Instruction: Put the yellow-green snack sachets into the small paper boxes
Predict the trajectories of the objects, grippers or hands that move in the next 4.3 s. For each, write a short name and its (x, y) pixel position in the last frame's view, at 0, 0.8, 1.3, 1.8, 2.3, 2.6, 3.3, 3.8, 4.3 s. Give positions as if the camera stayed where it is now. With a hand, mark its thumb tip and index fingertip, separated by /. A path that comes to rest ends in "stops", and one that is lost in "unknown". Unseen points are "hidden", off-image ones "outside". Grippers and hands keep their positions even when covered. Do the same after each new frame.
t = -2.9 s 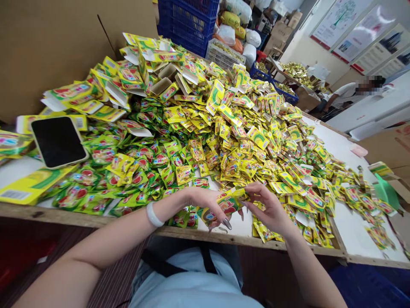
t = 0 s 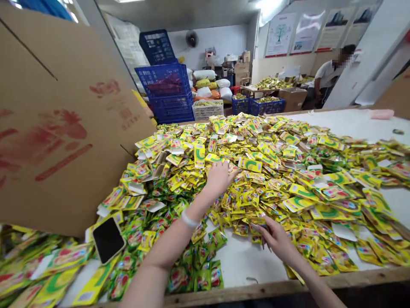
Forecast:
small yellow paper box: (224, 167) (218, 183) (242, 218) (242, 223) (243, 228) (244, 243) (296, 175) stops
bunch of yellow-green snack sachets: (258, 222) (266, 214) (256, 198) (243, 221) (244, 225) hidden hidden hidden hidden
bunch of yellow-green snack sachets: hidden hidden hidden hidden hidden hidden hidden (229, 227) (239, 213)
left hand: (238, 172)/(229, 168) (225, 194)/(215, 184) (249, 236)/(246, 236) unknown
right hand: (255, 224)/(256, 232) (263, 215)/(264, 222) (254, 205)/(252, 203) (245, 229)/(236, 228) (250, 227)/(242, 231) (256, 248)/(253, 262) unknown

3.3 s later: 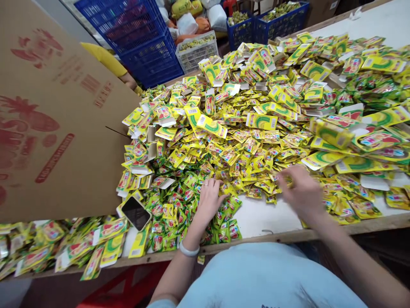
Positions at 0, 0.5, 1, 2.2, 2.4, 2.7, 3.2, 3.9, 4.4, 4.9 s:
small yellow paper box: (261, 121) (261, 121) (261, 121) (240, 188) (234, 194) (247, 203) (254, 221) (257, 219) (258, 218) (331, 148)
bunch of yellow-green snack sachets: hidden (238, 196) (247, 184) (249, 209) (270, 205) (260, 191) hidden hidden hidden hidden
left hand: (226, 192)/(223, 184) (222, 188)/(220, 192) (244, 186)/(249, 189) (234, 181)/(247, 176) (250, 190)/(248, 184) (272, 218)/(258, 211) (267, 237)/(270, 213) (269, 240)/(266, 206) (271, 246)/(264, 199) (202, 180)/(200, 178)

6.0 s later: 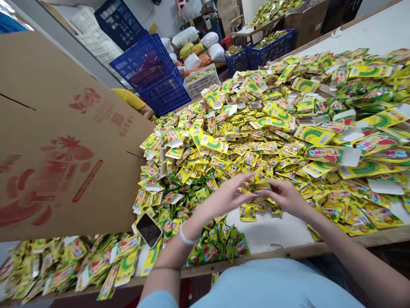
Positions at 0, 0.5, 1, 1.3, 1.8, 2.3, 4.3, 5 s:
small yellow paper box: (214, 144) (221, 145) (249, 207) (257, 223) (262, 230) (329, 164) stops
small yellow paper box: (197, 137) (197, 137) (197, 137) (197, 137) (197, 137) (197, 137) (230, 189) (254, 224)
bunch of yellow-green snack sachets: (258, 186) (285, 179) (257, 194) (261, 212) hidden hidden hidden hidden
left hand: (249, 190)/(253, 177) (225, 155)/(225, 149) (270, 221)/(260, 213) (276, 243)/(264, 233) (283, 258)/(277, 234) (221, 214)/(215, 205) (239, 188)/(233, 186) (265, 240)/(260, 210)
right hand: (259, 191)/(255, 191) (279, 183)/(274, 183) (258, 200)/(249, 199) (266, 215)/(258, 215) (265, 233)/(268, 246) (267, 198)/(267, 193) (264, 185)/(264, 179) (260, 224)/(260, 233)

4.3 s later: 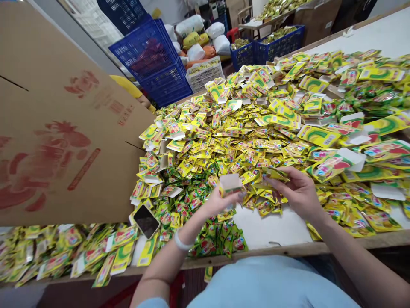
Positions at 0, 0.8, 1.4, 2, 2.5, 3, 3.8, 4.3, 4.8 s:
small yellow paper box: (231, 186) (253, 221) (330, 167) stops
small yellow paper box: hidden hidden hidden hidden (183, 125) (227, 192) (236, 206) (246, 221) (312, 133)
bunch of yellow-green snack sachets: hidden hidden hidden (223, 191) (265, 179) (248, 195) (241, 199) hidden hidden
left hand: (241, 185)/(234, 183) (264, 238)/(260, 208) (210, 217)/(206, 213) (216, 194)/(222, 190) (197, 135)/(201, 128) (224, 191)/(228, 188) (254, 213)/(249, 203) (268, 241)/(264, 209) (212, 197)/(211, 193)
right hand: (267, 183)/(267, 177) (261, 222)/(260, 231) (245, 179)/(244, 174) (225, 193)/(232, 189) (263, 183)/(260, 179) (251, 195)/(244, 192) (249, 199)/(238, 203) (257, 226)/(255, 237) (259, 196)/(258, 189)

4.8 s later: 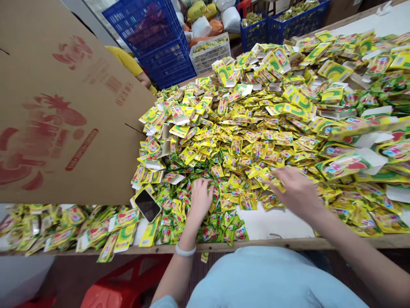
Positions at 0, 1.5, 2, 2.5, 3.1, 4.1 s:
small yellow paper box: hidden hidden (172, 132) (232, 178) (244, 193) (314, 124)
bunch of yellow-green snack sachets: hidden (245, 188) (265, 181) (252, 206) (259, 190) hidden
left hand: (215, 187)/(214, 183) (242, 191)/(243, 181) (182, 136)/(183, 129) (240, 181)/(247, 173) (268, 212)/(260, 200) (221, 195)/(225, 192)
right hand: (265, 190)/(264, 183) (246, 195)/(239, 184) (267, 188)/(262, 182) (253, 208)/(246, 204) (262, 190)/(254, 193) (271, 189)/(268, 181)

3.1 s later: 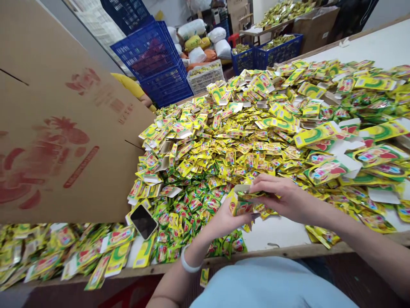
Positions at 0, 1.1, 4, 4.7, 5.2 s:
small yellow paper box: (240, 203) (290, 135) stops
bunch of yellow-green snack sachets: hidden hidden (233, 186) (253, 169) (272, 160)
left hand: (260, 217)/(253, 207) (218, 205)/(222, 202) (230, 189)/(237, 198) (231, 161)/(229, 150) unknown
right hand: (252, 196)/(245, 199) (264, 196)/(261, 188) (235, 189)/(233, 178) (250, 174)/(253, 173) (264, 163)/(267, 165)

